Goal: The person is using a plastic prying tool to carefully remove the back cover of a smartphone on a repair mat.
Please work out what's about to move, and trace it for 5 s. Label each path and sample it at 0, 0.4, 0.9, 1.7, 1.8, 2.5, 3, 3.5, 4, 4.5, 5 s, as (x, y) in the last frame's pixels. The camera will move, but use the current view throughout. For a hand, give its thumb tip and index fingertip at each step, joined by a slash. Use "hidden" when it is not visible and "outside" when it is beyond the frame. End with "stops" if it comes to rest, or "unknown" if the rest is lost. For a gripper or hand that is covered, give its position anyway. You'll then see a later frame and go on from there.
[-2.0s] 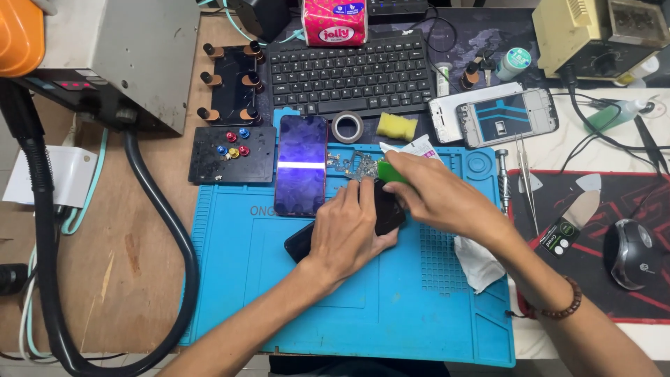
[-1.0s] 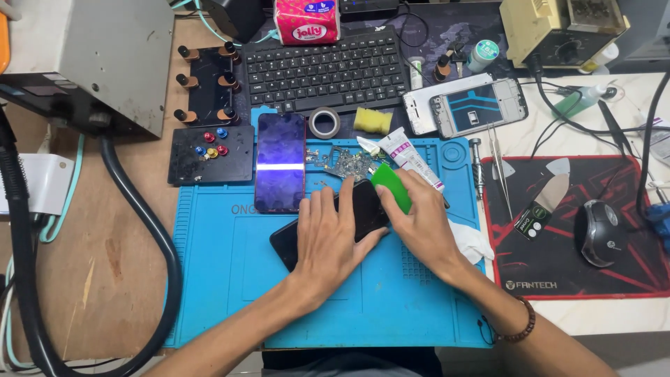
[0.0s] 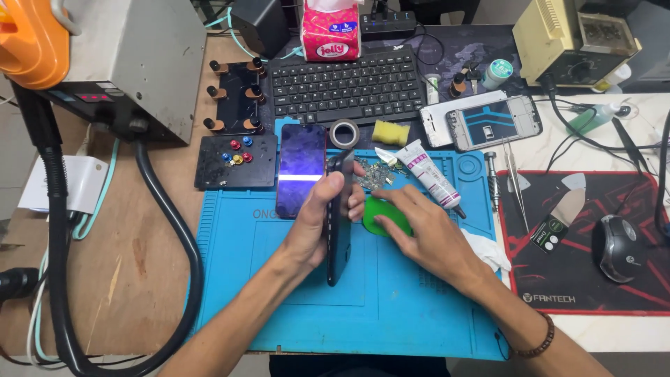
black smartphone: (339, 220) (343, 209) (334, 193) (337, 198) (339, 198) (331, 194) (337, 194) (337, 201) (297, 198) (366, 207) (365, 205)
green plastic prying card: (385, 216) (383, 224) (386, 216) (396, 215) (393, 214) (377, 215) (388, 216) (398, 242) (401, 201) (403, 210) (401, 203)
left hand: (341, 175)/(363, 172) (329, 164)/(335, 162) (322, 155)/(307, 153) (336, 166)/(307, 154) (339, 168)/(308, 156) (337, 168)/(310, 165) (335, 165)/(310, 169) (348, 170)/(318, 157) (304, 148)/(260, 116) (304, 147)/(292, 131) (329, 182)/(292, 142)
right hand: (377, 218)/(371, 193) (365, 249)/(359, 199) (378, 237)/(380, 197) (383, 213)/(380, 206) (384, 213)/(381, 205) (376, 207)/(373, 206) (386, 215)/(382, 210) (380, 231)/(385, 231) (391, 203)/(402, 160) (374, 209)/(367, 198) (378, 208)/(369, 193)

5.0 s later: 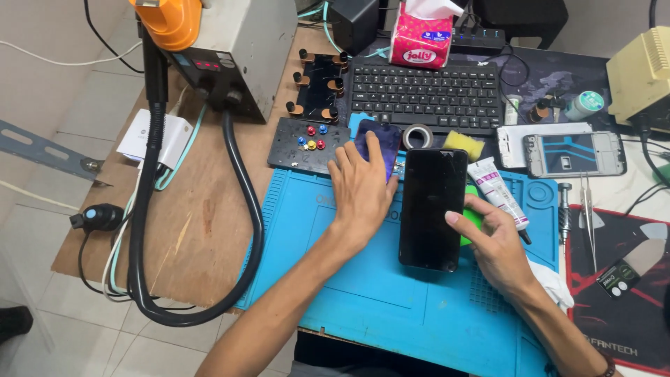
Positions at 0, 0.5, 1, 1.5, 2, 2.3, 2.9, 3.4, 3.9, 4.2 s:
black smartphone: (432, 209) (434, 206) (390, 193) (394, 190) (426, 168) (394, 190) (400, 205) (409, 204) (404, 206) (396, 208)
green plastic prying card: (471, 215) (470, 210) (427, 197) (431, 194) (449, 210) (492, 191) (483, 195) (492, 207) (484, 201) (473, 197)
red-edged smartphone: (377, 155) (383, 148) (318, 86) (321, 86) (319, 95) stops
left hand: (393, 181)/(368, 137) (393, 180)/(369, 137) (333, 108)/(307, 81) (340, 103)/(312, 77) (455, 194)/(425, 129) (413, 221)/(437, 150) (437, 239)/(440, 174) (447, 242)/(445, 172) (451, 232)/(441, 172) (446, 226)/(428, 179)
right hand: (446, 214)/(438, 199) (448, 211)/(440, 195) (402, 195)/(396, 185) (405, 189)/(398, 178) (423, 235)/(428, 210) (472, 194)/(497, 156) (462, 197)/(462, 183) (469, 206)/(474, 195) (466, 194)/(468, 189) (459, 193)/(462, 191)

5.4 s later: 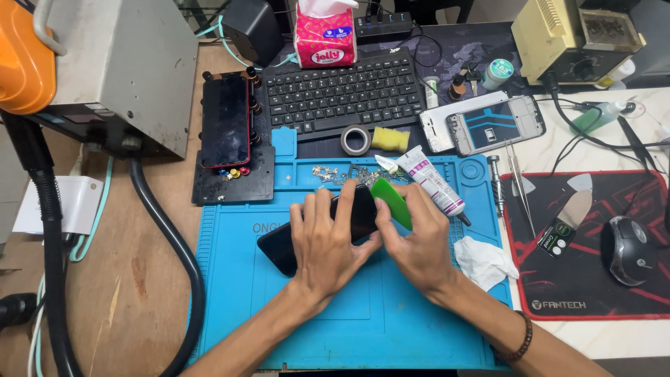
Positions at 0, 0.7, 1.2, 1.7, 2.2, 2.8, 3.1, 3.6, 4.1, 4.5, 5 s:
black smartphone: (322, 229) (329, 236) (329, 235) (332, 228) (354, 211) (326, 188) (322, 191) (318, 191) (318, 192) (318, 195) (327, 200)
green plastic prying card: (392, 202) (382, 194) (369, 184) (413, 172) (412, 196) (404, 202) (393, 215) (389, 216) (375, 215) (374, 211) (382, 216)
left hand: (379, 226)/(356, 183) (379, 232)/(355, 188) (377, 232)/(355, 188) (387, 234)/(365, 178) (398, 255)/(381, 165) (343, 167)/(288, 122) (338, 167)/(281, 130) (328, 166)/(265, 137) (329, 168)/(262, 140) (330, 170)/(262, 142) (330, 161)/(286, 136)
right hand: (381, 197)/(381, 195) (374, 196)/(372, 197) (376, 193)/(366, 193) (397, 177)/(384, 133) (383, 213)/(380, 197) (385, 213)/(374, 192) (374, 217)/(375, 211) (375, 217)/(377, 216) (374, 216)/(371, 212) (370, 210)/(368, 208) (369, 217)/(371, 220)

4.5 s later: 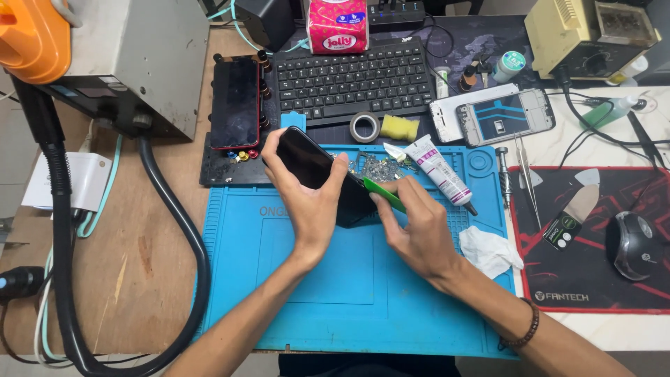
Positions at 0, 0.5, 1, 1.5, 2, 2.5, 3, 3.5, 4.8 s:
black smartphone: (329, 178) (337, 182) (347, 190) (358, 200) (352, 199) (334, 188) (357, 196) (364, 191) (359, 196)
green plastic prying card: (384, 195) (392, 200) (392, 199) (403, 195) (401, 197) (386, 220) (389, 213) stops
left hand: (341, 154)/(275, 122) (342, 143)/(299, 117) (340, 145)/(321, 119) (355, 160)/(355, 133) (371, 162)/(350, 131) (344, 152)/(317, 125) (353, 161)/(341, 125) (375, 202)/(346, 117) (375, 205)/(355, 119)
right hand: (379, 196)/(376, 194) (377, 202)/(380, 205) (378, 202)/(380, 206) (388, 192)/(389, 197) (388, 193)/(386, 201) (383, 215)/(377, 199) (367, 234)/(356, 181) (368, 233)/(362, 170) (371, 226)/(364, 180)

